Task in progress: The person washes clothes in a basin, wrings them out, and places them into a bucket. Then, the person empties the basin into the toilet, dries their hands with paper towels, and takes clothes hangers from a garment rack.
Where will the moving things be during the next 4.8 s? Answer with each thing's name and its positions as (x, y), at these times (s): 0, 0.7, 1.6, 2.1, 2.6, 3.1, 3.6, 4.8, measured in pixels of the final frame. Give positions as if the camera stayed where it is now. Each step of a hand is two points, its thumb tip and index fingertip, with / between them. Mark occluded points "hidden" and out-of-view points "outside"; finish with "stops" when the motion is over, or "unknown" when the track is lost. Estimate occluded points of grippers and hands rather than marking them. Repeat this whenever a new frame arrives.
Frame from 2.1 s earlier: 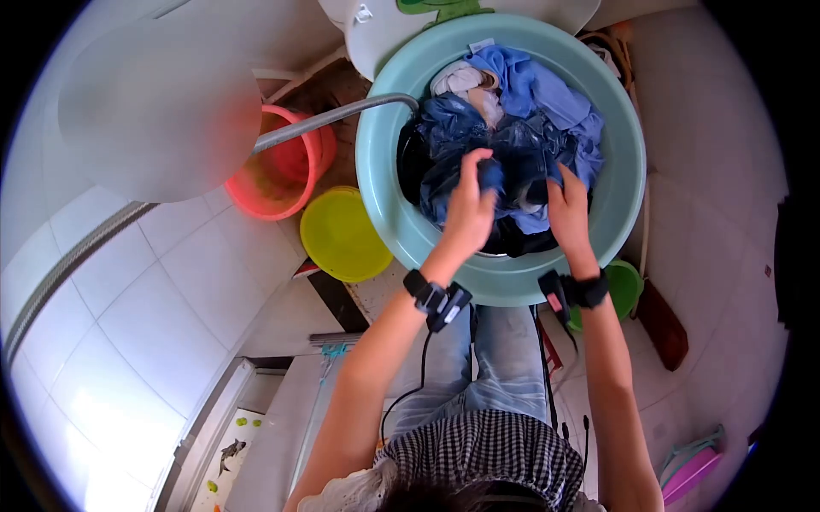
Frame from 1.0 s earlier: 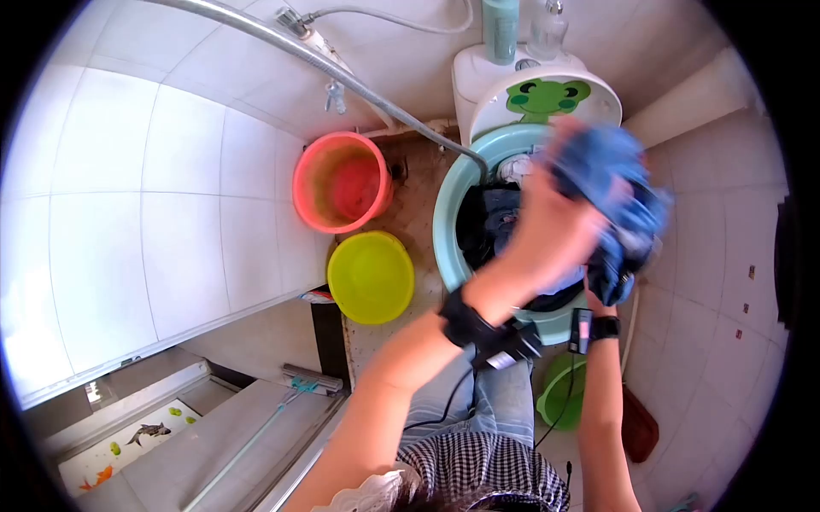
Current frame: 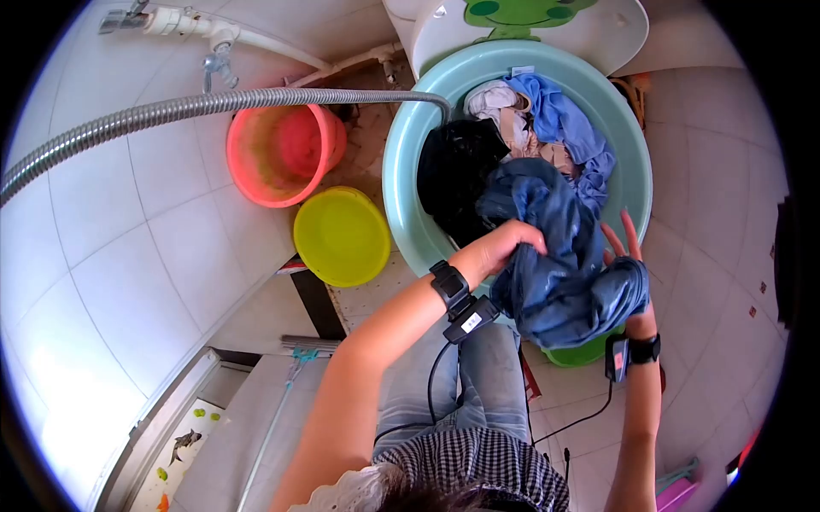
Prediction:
dark blue denim garment: (560, 256) (564, 253) (582, 269) (556, 292) (580, 253) (532, 249) (325, 316) (343, 234)
left hand: (542, 246)/(556, 244) (546, 242)/(504, 174) (577, 260)/(582, 201) (562, 260)/(543, 240) (547, 316)/(533, 188) (481, 313)/(450, 213) (286, 355)/(283, 333) (503, 245)/(518, 172)
right hand: (614, 258)/(622, 216) (599, 272)/(611, 254) (577, 273)/(644, 214) (572, 277)/(555, 240) (553, 272)/(564, 174) (532, 280)/(520, 167) (536, 227)/(533, 198) (532, 253)/(525, 186)

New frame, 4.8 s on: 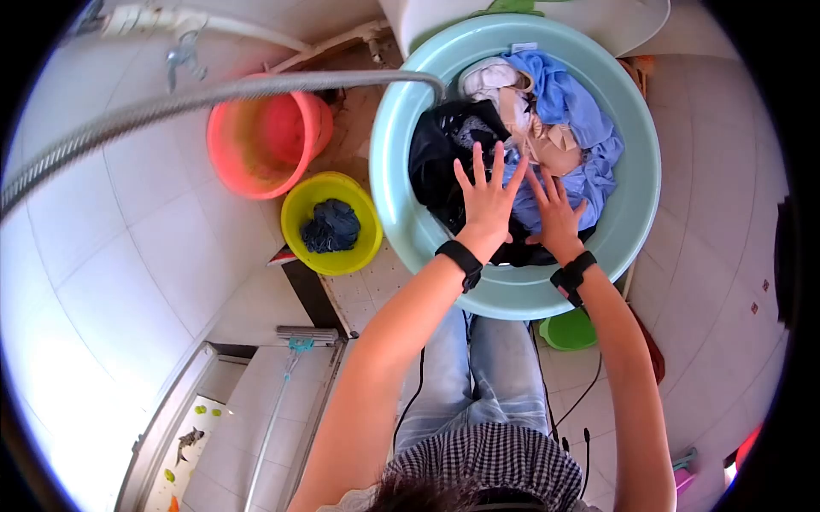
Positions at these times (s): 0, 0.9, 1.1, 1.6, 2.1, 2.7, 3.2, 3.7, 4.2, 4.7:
beige bra: (545, 138) (531, 145) (525, 173) (519, 278) (509, 180) (504, 193) (519, 189) (505, 229) (501, 230) (513, 210)
left hand: (506, 235)/(523, 157) (518, 181)/(504, 154) (520, 169)/(516, 161) (518, 263)/(530, 245) (516, 201)/(528, 155) (499, 213)/(515, 161) (521, 196)/(523, 175) (506, 232)/(522, 213) (493, 230)/(511, 218) (515, 191)/(513, 188)
right hand: (535, 242)/(528, 171) (534, 169)/(549, 161) (529, 217)/(539, 210) (546, 209)/(549, 185) (523, 191)/(524, 164) (519, 177)/(518, 165) (567, 205)/(563, 187) (576, 176)/(554, 156) (554, 191)/(523, 183) (553, 226)/(556, 196)

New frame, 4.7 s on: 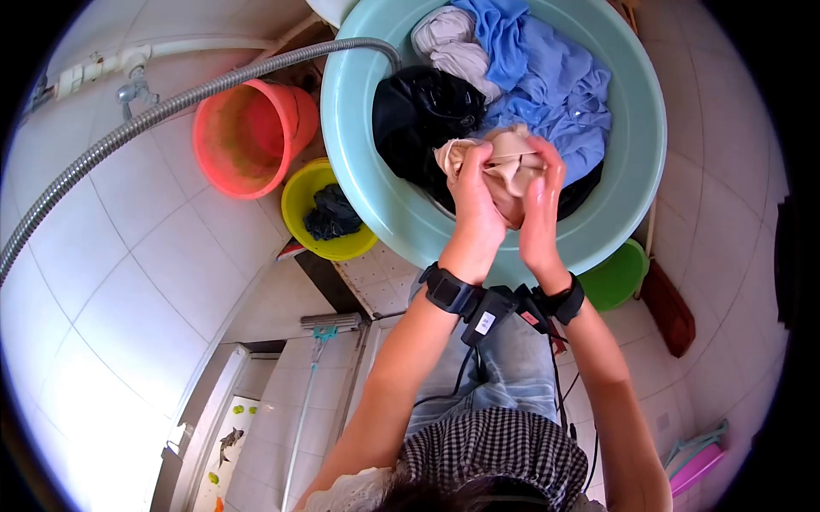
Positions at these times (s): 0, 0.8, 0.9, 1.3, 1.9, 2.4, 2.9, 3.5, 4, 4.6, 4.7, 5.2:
beige bra: (500, 169) (493, 166) (490, 166) (373, 224) (338, 201) stops
white shirt with black trim: (452, 46) (452, 46) (452, 46) (452, 46) (452, 46) (452, 46) (452, 46) (484, 50) (461, 104) (478, 123) (489, 133) (514, 147)
light blue shirt: (553, 83) (553, 83) (553, 83) (553, 83) (553, 83) (553, 83) (555, 85) (565, 66) stops
left hand: (485, 146)/(485, 144) (489, 152)/(480, 155) (482, 151)/(473, 156) (309, 251)/(326, 226) (294, 255)/(274, 255) (459, 167)/(459, 86) (476, 158)/(464, 81) (458, 54)/(460, 54) (451, 152)/(433, 134) (491, 124)/(483, 98) (478, 139)/(470, 108) (478, 179)/(485, 158)
right hand: (528, 180)/(531, 144) (511, 150)/(510, 157) (507, 147)/(506, 156) (476, 177)/(480, 138) (526, 173)/(528, 147) (516, 131)/(516, 63) (540, 121)/(546, 99) (588, 101)/(598, 89) (528, 137)/(536, 113) (529, 145)/(542, 149) (545, 142)/(555, 148) (559, 228)/(569, 197)

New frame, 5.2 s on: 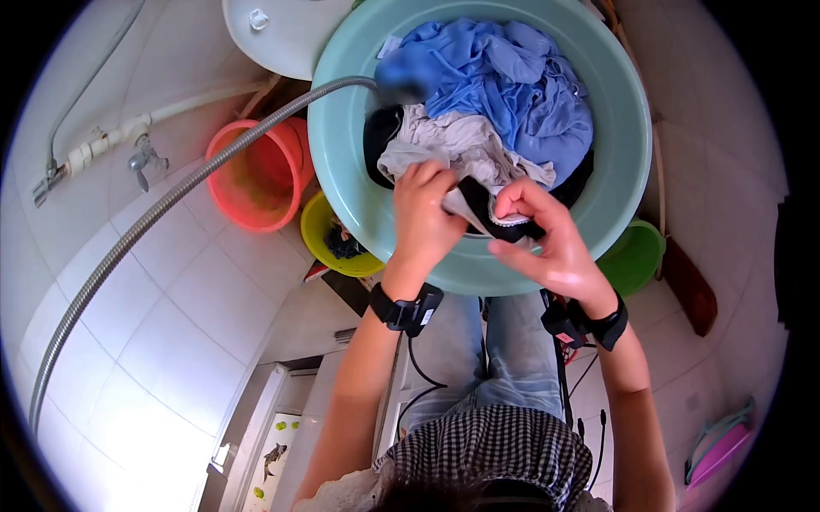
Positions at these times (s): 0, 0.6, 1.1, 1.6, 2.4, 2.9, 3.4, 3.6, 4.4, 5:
white shirt with black trim: (468, 166) (431, 184) (511, 302) outside (502, 235) (506, 266) (466, 307) (469, 290) (547, 317) hidden
left hand: (445, 199)/(447, 180) (358, 223)/(350, 199) (312, 335)/(282, 316) unknown
right hand: (504, 236)/(509, 208) (459, 189)/(452, 183) (716, 336)/(720, 310) unknown

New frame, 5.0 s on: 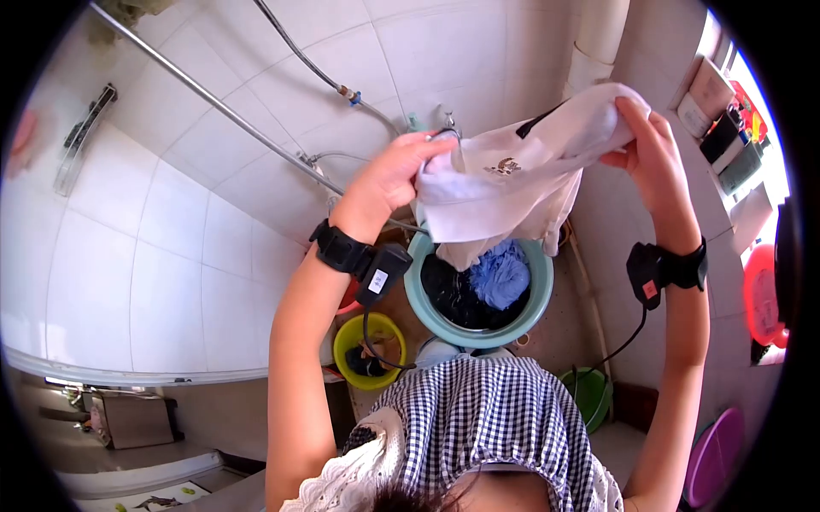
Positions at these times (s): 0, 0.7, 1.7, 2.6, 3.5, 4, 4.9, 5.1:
white shirt with black trim: (512, 183) (467, 271) (476, 262) (460, 184) (489, 279) (488, 275) (481, 271) (477, 264)
left hand: (449, 148)/(456, 145) (468, 282)/(467, 258) (464, 254)/(463, 253) (478, 130)/(475, 121) (467, 270)/(476, 270) (478, 276)/(484, 277) (472, 255)/(477, 261) (479, 252)/(462, 252)
right hand: (619, 100)/(596, 107) (482, 281)/(480, 262) (494, 244)/(494, 249) (480, 239)/(493, 220) (520, 265)/(512, 263) (490, 252)/(485, 250) (474, 258)/(478, 251) (472, 259)/(472, 241)

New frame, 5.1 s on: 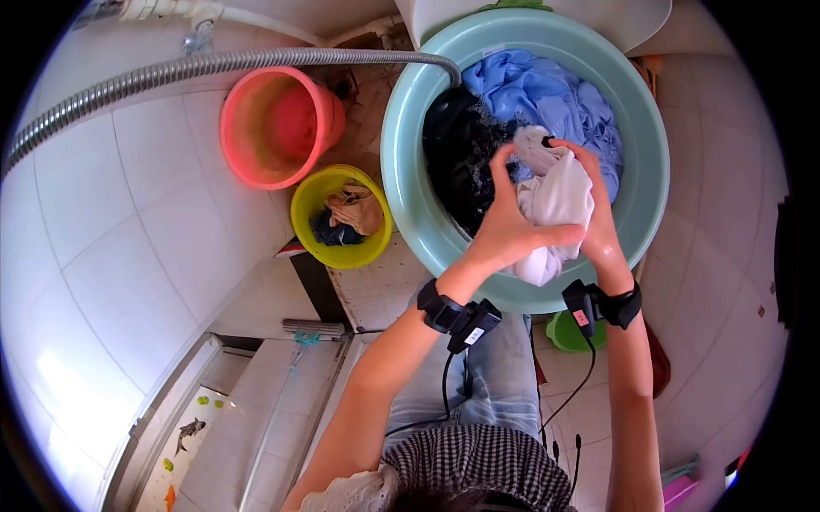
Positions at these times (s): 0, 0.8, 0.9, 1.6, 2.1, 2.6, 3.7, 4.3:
white shirt with black trim: (551, 209) (533, 219) (540, 219) (477, 221) (318, 236) (318, 236) hidden hidden
light blue shirt: (548, 102) (548, 102) (548, 102) (548, 102) (548, 102) (548, 102) (553, 148) (587, 214)
left hand: (576, 231)/(526, 155) (547, 251)/(527, 183) (557, 248)/(538, 191) (485, 252)/(445, 189) (327, 262)/(290, 248) (480, 213)/(491, 144) (579, 188)/(573, 156) (592, 259)/(601, 209)
right hand: (545, 203)/(560, 144) (549, 206)/(538, 185) (567, 190)/(553, 199) (573, 195)/(556, 162) (544, 220)/(551, 203) (553, 151)/(587, 101) (572, 153)/(576, 143) (624, 259)/(637, 224)

